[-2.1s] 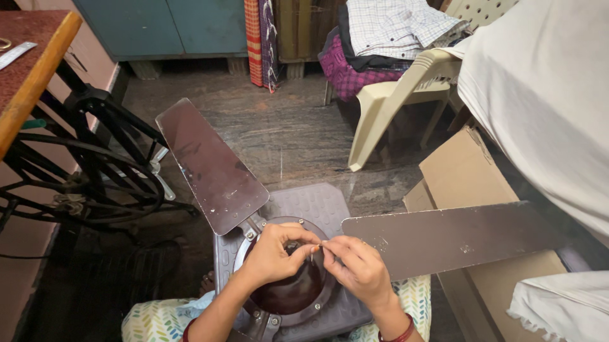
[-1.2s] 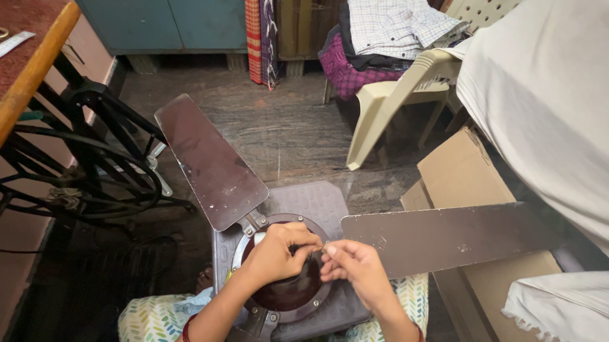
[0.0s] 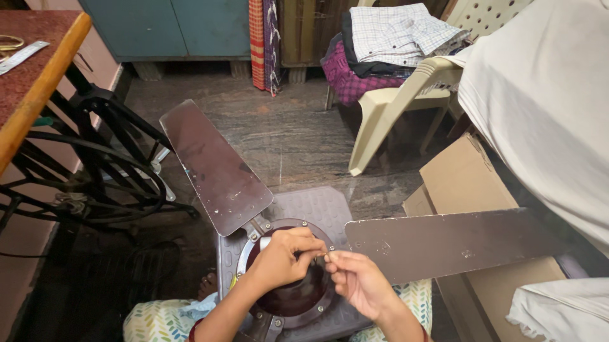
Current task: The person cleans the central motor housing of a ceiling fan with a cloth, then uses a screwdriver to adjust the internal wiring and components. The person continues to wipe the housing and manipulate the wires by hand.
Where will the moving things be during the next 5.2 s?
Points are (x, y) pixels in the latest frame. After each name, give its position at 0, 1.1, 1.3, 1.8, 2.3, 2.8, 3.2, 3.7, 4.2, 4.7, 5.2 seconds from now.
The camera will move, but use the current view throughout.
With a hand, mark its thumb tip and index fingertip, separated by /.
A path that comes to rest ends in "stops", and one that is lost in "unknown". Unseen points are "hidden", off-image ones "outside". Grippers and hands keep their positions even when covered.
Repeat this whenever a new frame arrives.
right hand: (339, 255)/(330, 261) (331, 258)/(333, 252) (330, 258)/(334, 255) (336, 254)/(330, 252) (335, 256)/(332, 247) (336, 255)/(334, 251) (335, 256)/(330, 256) (341, 257)/(330, 256) (338, 260)/(336, 250) (336, 259)/(328, 252) (307, 275)/(304, 276)

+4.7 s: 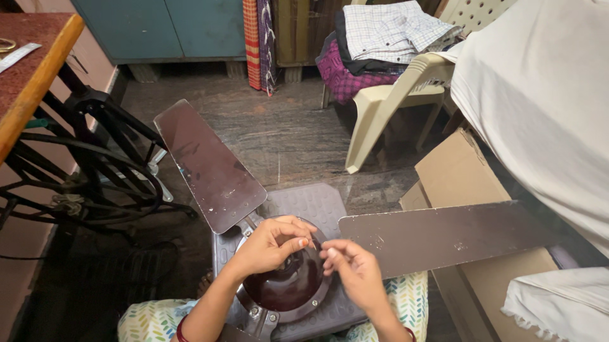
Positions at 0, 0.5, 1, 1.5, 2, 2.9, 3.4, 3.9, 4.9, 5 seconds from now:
thin fan lead wires: (311, 244) (308, 252) (303, 262) (303, 257) stops
left hand: (305, 243)/(310, 246) (300, 256)/(314, 250) (296, 268)/(300, 261) (298, 265)/(302, 257) (298, 264)/(299, 259) (297, 260)/(299, 255) stops
right hand: (330, 253)/(323, 247) (302, 270)/(300, 271) (309, 253)/(304, 257) (309, 255)/(305, 257) (308, 257)/(305, 260) (310, 259)/(308, 259) (311, 265)/(308, 260) (311, 261)/(307, 257) (308, 260)/(326, 265) (308, 262)/(326, 267)

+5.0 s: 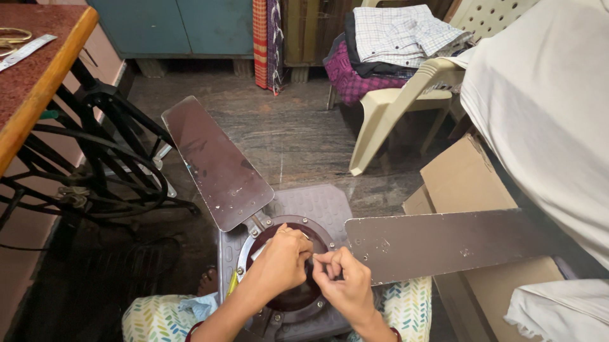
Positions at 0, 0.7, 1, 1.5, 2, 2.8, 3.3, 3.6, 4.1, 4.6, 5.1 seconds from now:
left hand: (301, 256)/(306, 256) (301, 255)/(307, 255) (301, 254)/(307, 256) (301, 255)/(307, 255) (301, 254)/(305, 255) (302, 254)/(306, 256) (303, 255)/(306, 256) (303, 254)/(307, 253) (304, 254)/(308, 252) (303, 255)/(307, 250) (303, 258)/(306, 242)
right hand: (315, 261)/(333, 267) (320, 258)/(340, 253) (318, 256)/(338, 250) (320, 259)/(315, 257) (320, 255)/(315, 258) (318, 259)/(313, 251) stops

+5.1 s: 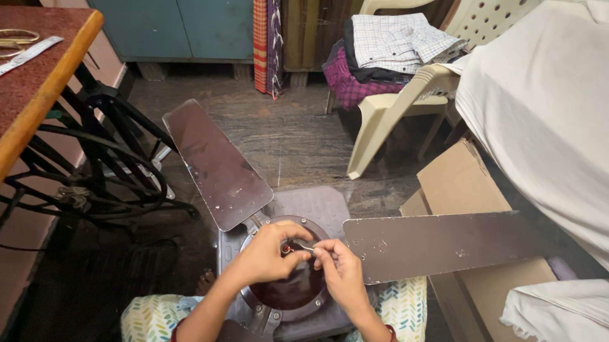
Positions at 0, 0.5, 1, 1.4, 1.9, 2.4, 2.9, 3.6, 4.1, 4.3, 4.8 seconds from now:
right hand: (317, 251)/(315, 249) (320, 249)/(318, 245) (327, 246)/(320, 241) (320, 252)/(315, 244) (318, 251)/(314, 251) (324, 248)/(319, 259) (320, 255)/(317, 245) (336, 237)/(331, 236) (317, 252)/(319, 245) (320, 245)/(318, 248) (326, 249)/(325, 270)

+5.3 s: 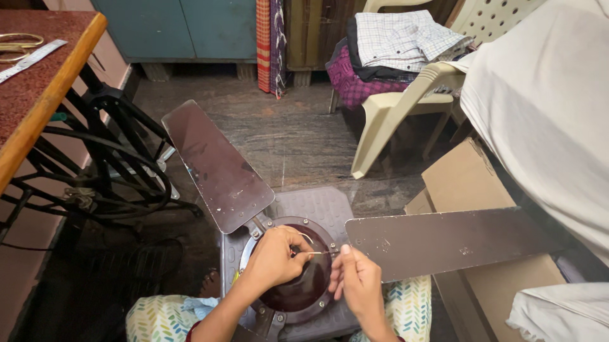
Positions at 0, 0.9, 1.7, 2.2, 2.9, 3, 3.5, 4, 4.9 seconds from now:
thin fan lead wires: (313, 252) (311, 249) (310, 252) (310, 255) (303, 249) stops
right hand: (344, 248)/(332, 263) (315, 252)/(310, 252) (321, 247)/(314, 248) (322, 259)/(316, 257) (316, 248)/(312, 245) (314, 247)/(310, 244) (320, 243)/(312, 249) (314, 252)/(307, 251) (308, 258)/(311, 251)

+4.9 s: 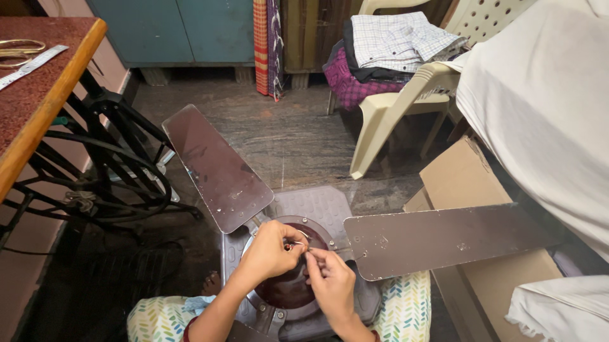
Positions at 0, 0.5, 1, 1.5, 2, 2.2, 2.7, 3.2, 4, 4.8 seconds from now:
right hand: (309, 257)/(311, 250) (311, 257)/(314, 252) (316, 258)/(313, 248) (316, 248)/(315, 248) (318, 249)/(314, 247) (319, 247)/(316, 246) (316, 253)/(313, 261) (323, 261)/(317, 261) (318, 264)/(316, 253) (318, 251)/(317, 255)

